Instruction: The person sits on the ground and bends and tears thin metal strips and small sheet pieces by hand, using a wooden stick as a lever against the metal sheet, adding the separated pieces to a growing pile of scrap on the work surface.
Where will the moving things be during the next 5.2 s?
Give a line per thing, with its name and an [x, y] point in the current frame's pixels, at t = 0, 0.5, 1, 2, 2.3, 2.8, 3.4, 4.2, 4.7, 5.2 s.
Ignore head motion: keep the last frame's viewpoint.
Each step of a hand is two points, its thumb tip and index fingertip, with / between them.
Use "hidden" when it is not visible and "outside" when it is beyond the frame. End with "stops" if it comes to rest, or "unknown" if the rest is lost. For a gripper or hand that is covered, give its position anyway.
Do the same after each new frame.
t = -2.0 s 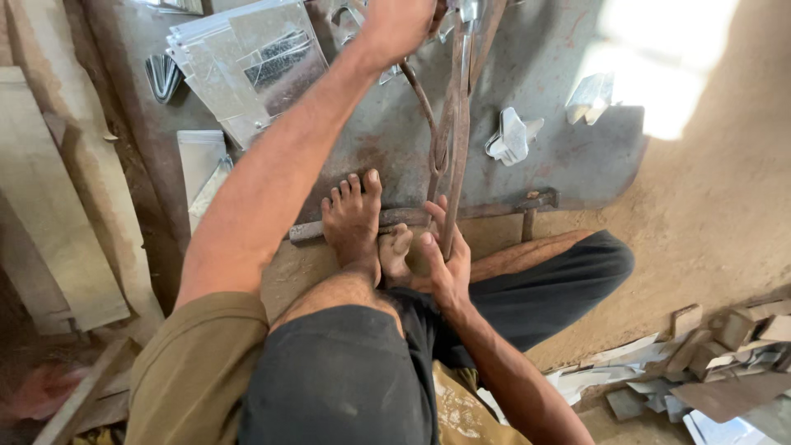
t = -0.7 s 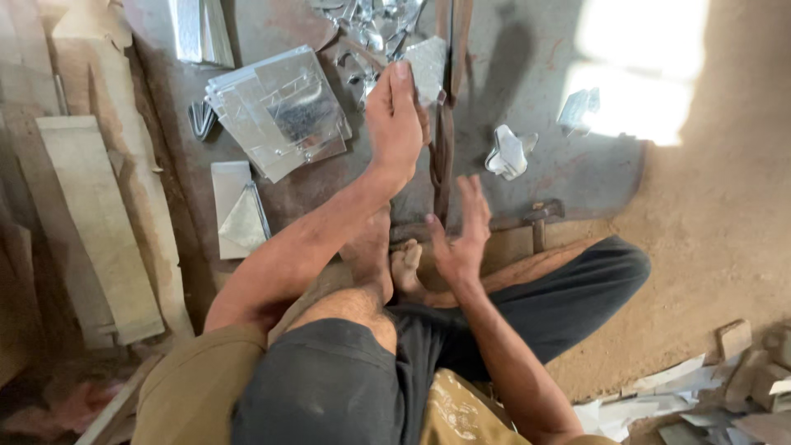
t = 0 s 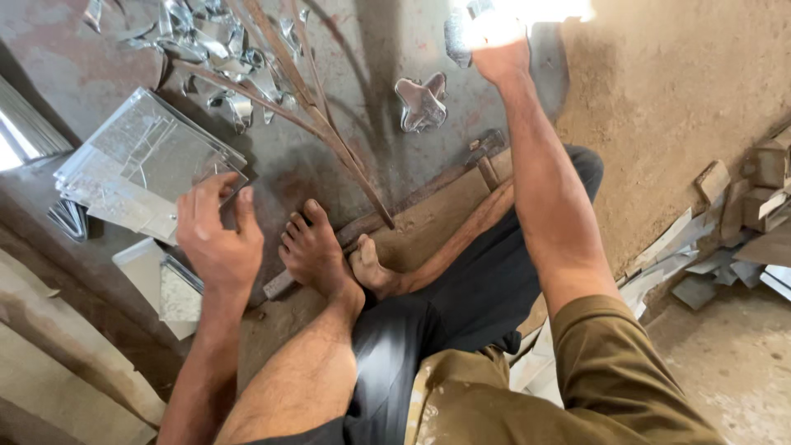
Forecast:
large rusty metal shears: [315, 109] [315, 109] [315, 109] [315, 109] [315, 109] [315, 109] [315, 109] [315, 109] [314, 91] [319, 99]
small bunch of square metal sheets: [208, 171] [208, 171] [186, 138] [357, 229] [360, 232] [382, 234] [358, 231] [355, 191] [325, 107] [294, 18]
left hand: [253, 185]/[237, 176] [144, 170]/[131, 160] [219, 174]/[171, 135] [359, 252]/[355, 203] [357, 242]/[358, 201] [381, 272]/[374, 198] [356, 241]/[352, 198] [371, 217]/[347, 161] unknown
right hand: [457, 18]/[463, 15] [418, 166]/[418, 156] [403, 190]/[401, 179] [337, 272]/[338, 196] [350, 276]/[335, 195] [383, 223]/[351, 215] [345, 265]/[324, 198] [341, 242]/[336, 160] [383, 272]/[382, 248] [379, 267]/[374, 256]

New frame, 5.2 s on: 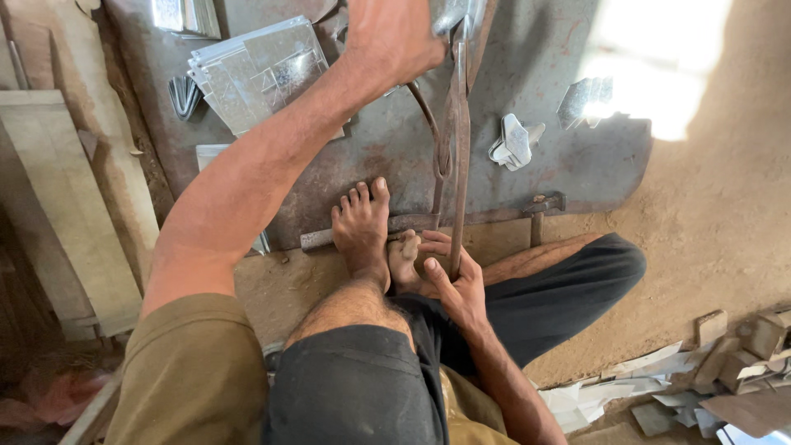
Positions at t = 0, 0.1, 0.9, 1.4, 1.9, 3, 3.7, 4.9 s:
large rusty metal shears: [460, 93] [459, 92] [459, 87] [461, 91] [461, 87] [462, 87] [462, 86] [476, 97]
small bunch of square metal sheets: [447, 15] [448, 14] outside [454, 13] [428, 185] [434, 5] outside [416, 204]
left hand: [431, 36]/[414, 19] [432, 37]/[415, 21] [448, 42]/outside [443, 59]/outside [450, 212]/[458, 164] outside outside [373, 182]/[388, 172]
right hand: [427, 261]/[423, 250] [429, 261]/[424, 249] [436, 225]/[443, 205] [423, 239]/[434, 226] [411, 240]/[460, 163] [434, 260]/[436, 241] [434, 252]/[440, 225] [416, 240]/[443, 206]

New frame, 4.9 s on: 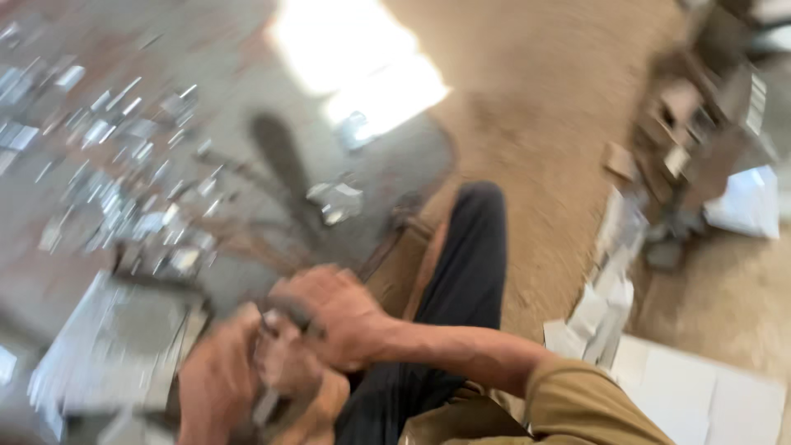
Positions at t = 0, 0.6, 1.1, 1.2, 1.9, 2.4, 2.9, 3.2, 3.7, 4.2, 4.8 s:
small bunch of square metal sheets: [284, 315] [217, 322] [263, 343] [267, 344] [255, 339] [259, 344] [260, 346] [262, 342] [262, 342] stops
left hand: [243, 330]/[243, 315] [222, 328]/[205, 303] [276, 352]/[248, 304] [277, 358]/[246, 302] [271, 355]/[236, 293] [275, 362]/[239, 292] [283, 357]/[248, 291] [283, 352]/[247, 290] stops
right hand: [307, 339]/[298, 300] [257, 339]/[259, 330] [271, 368]/[236, 330] [271, 371]/[237, 338] [269, 373]/[231, 331] [274, 378]/[233, 336] [278, 373]/[237, 337] [278, 376]/[235, 334] [285, 375]/[239, 337] [283, 371]/[238, 335] [288, 373]/[243, 329]

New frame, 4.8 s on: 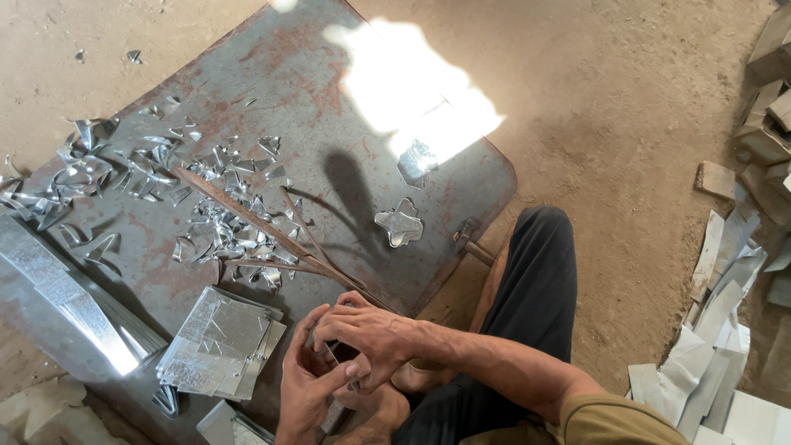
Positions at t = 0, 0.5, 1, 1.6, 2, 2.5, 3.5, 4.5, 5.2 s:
large rusty metal shears: [299, 252] [299, 252] [299, 252] [312, 241] [316, 239] [329, 240] [345, 239] [288, 249] [288, 249]
small bunch of square metal sheets: [337, 354] [314, 306] [311, 268] [250, 202] [255, 207] [251, 211] [264, 222] [153, 252] [335, 276]
left hand: [353, 366]/[326, 309] [317, 296]/[262, 282] [295, 279]/[285, 261] [233, 200]/[227, 199] [239, 204]/[236, 211] [242, 213]/[222, 200] [253, 221]/[240, 210] [148, 238]/[99, 218] [325, 295]/[327, 289]
right hand: [354, 387]/[317, 341] [316, 307]/[325, 305] [336, 288]/[336, 276] [394, 338]/[388, 338] [394, 334]/[385, 323] [388, 330]/[384, 297] [404, 325]/[395, 292] [366, 334]/[363, 283] [344, 284]/[337, 276]

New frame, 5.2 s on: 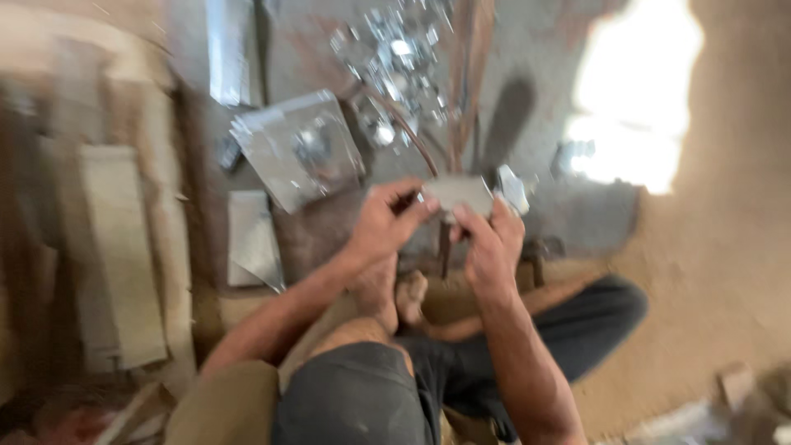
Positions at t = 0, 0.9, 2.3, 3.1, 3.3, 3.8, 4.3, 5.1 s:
small bunch of square metal sheets: [456, 197] [446, 64] outside [405, 230] [422, 224] [440, 240] [417, 220] [437, 195]
left hand: [433, 203]/[434, 198] [445, 56]/[437, 76] outside/[383, 5] [403, 247]/[393, 240] [410, 191]/[400, 167] [424, 255]/[463, 237] [414, 238]/[419, 208] [420, 200]/[450, 166]
right hand: [460, 210]/[459, 199] [433, 291]/[422, 284] [444, 295]/[476, 255] [414, 231]/[411, 228] [411, 234]/[410, 235] [417, 243]/[412, 234] [410, 251]/[430, 199] [431, 214]/[445, 188]

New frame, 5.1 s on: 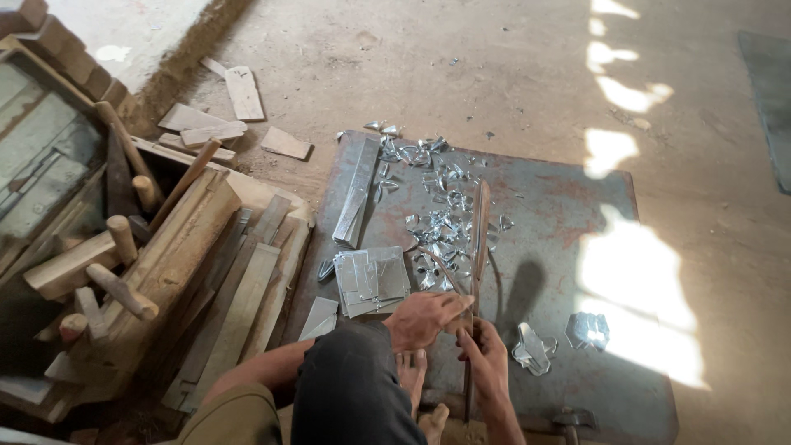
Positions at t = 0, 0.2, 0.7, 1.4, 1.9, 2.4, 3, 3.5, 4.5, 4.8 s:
small bunch of square metal sheets: [461, 319] [478, 316] [468, 315] [459, 332] [449, 334] [449, 336] [457, 350] [441, 336] [464, 328] [457, 327]
left hand: [448, 320]/[470, 294] [458, 319]/[489, 285] [457, 314]/[469, 299] [446, 327]/[460, 317] [438, 326]/[451, 318] [429, 330]/[440, 318] [435, 356]/[462, 329] [430, 359]/[442, 335] [452, 328]/[463, 313] [448, 324]/[464, 310]
right hand: [455, 335]/[469, 321] [469, 320]/[470, 324] [467, 327]/[474, 314] [469, 345]/[477, 322] [462, 352]/[468, 327] [451, 358]/[476, 328] [449, 354]/[454, 362] [433, 369]/[470, 319] [469, 334]/[472, 330] [474, 339]/[475, 307]

